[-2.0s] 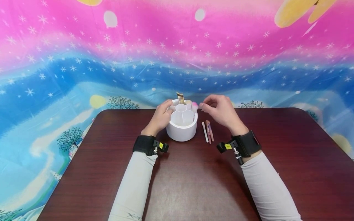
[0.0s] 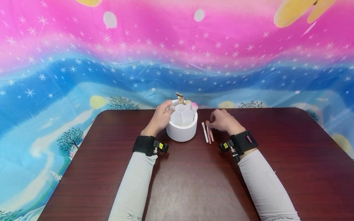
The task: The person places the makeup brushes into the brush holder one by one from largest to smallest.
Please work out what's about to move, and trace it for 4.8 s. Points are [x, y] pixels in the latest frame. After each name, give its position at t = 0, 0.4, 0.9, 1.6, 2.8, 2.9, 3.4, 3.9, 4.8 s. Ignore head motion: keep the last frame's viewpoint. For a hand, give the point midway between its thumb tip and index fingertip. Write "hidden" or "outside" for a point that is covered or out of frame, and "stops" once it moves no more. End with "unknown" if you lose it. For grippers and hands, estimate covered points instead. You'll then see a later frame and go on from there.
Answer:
pink brush with orange bristles: [211, 131] [214, 131] [218, 130] [216, 121] [212, 113] [211, 112] [208, 110] [203, 106] [195, 111]
right hand: [211, 125] [213, 126] [217, 125] [218, 119] [211, 109] [210, 108] [208, 106] [204, 104] [198, 109]

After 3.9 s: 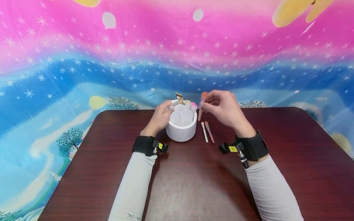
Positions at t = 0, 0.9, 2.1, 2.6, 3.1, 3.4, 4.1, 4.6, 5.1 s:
pink brush with orange bristles: [202, 106] [195, 111] [191, 120] stops
right hand: [204, 104] [198, 109] [197, 114] [201, 111] [205, 110] [206, 112] [208, 119] [209, 123] [210, 126]

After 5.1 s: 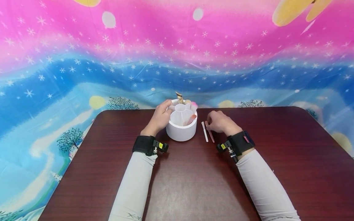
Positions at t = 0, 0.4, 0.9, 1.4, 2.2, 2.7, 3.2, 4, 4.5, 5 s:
slim pink brush with brown bristles: [210, 132] [210, 132] [211, 132] [212, 129] [211, 113] [206, 103] [202, 101] [191, 112] [188, 117] [193, 119]
right hand: [210, 126] [211, 130] [211, 130] [213, 128] [211, 111] [208, 100] [205, 99] [194, 110] [195, 113] [199, 109]

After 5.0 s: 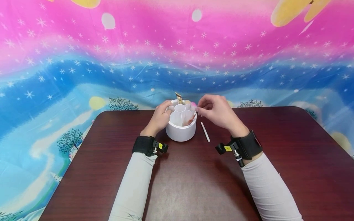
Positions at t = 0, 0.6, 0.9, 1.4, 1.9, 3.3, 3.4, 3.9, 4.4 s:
small white makeup brush: [205, 132] [205, 132] [205, 132] [205, 132] [205, 132] [207, 113] [206, 111] [204, 101] [196, 105]
right hand: [199, 109] [206, 110] [208, 114] [206, 123] [208, 128] [207, 110] [207, 107] [206, 98] [200, 102]

